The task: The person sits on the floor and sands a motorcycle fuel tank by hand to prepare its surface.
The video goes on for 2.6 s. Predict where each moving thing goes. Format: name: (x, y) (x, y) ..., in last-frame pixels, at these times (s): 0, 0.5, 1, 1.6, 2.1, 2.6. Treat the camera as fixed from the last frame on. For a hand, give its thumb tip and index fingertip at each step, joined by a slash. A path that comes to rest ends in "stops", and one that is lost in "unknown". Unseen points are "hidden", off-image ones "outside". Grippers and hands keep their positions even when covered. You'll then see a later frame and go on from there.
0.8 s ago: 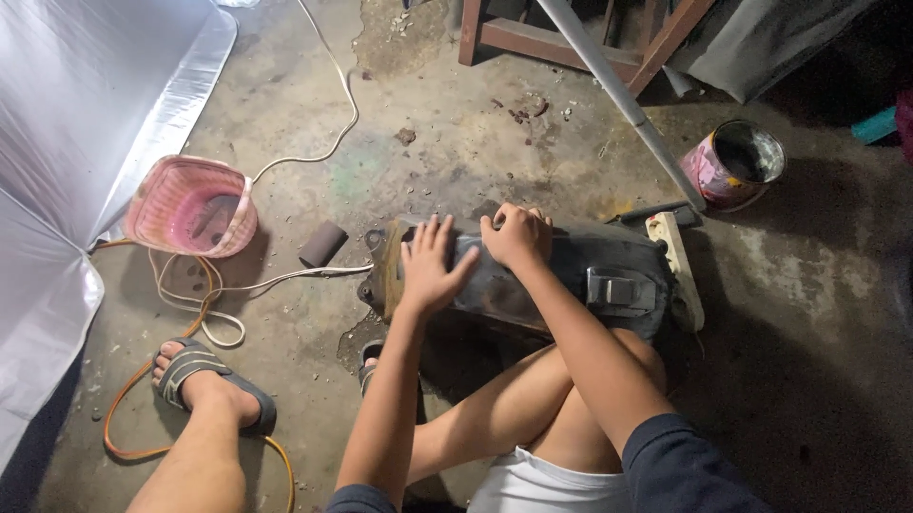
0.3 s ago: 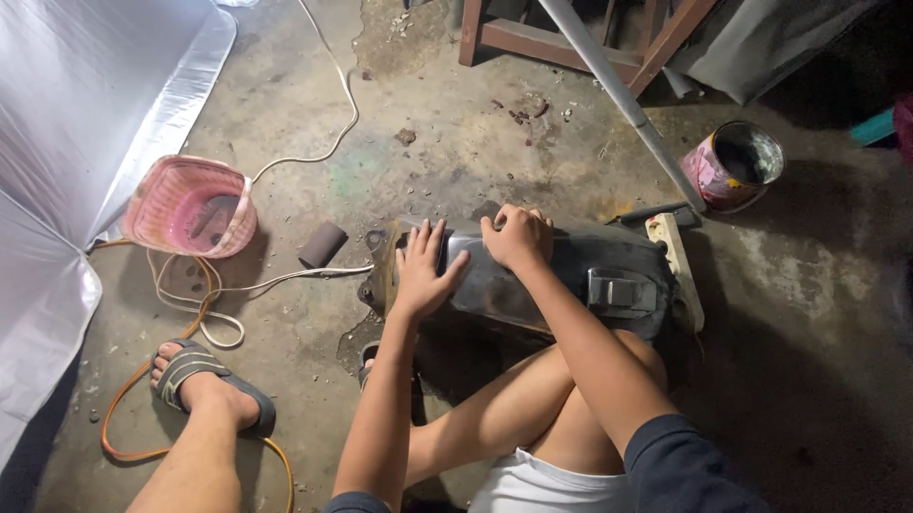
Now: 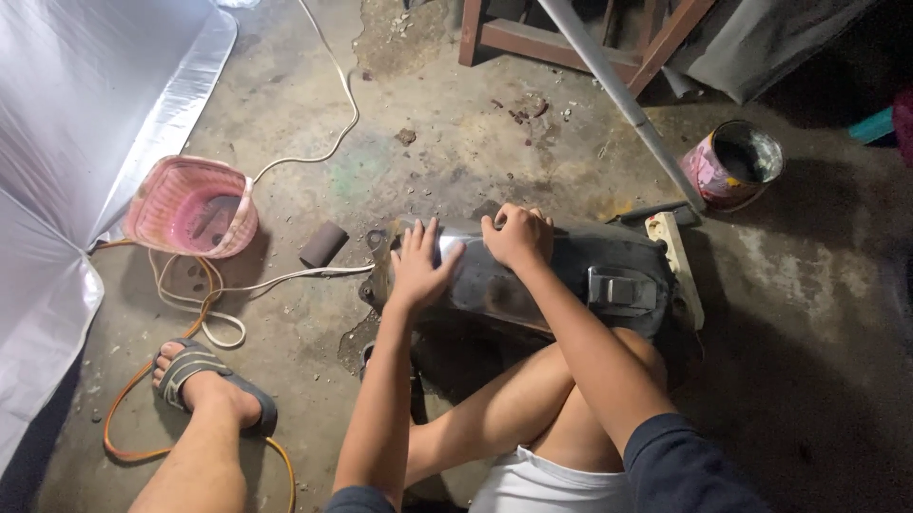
left hand: (463, 246)/(435, 218) (489, 248)/(436, 227) (474, 228)/(434, 219) (459, 221)/(433, 218) (477, 248)/(428, 237) (473, 241)/(445, 242)

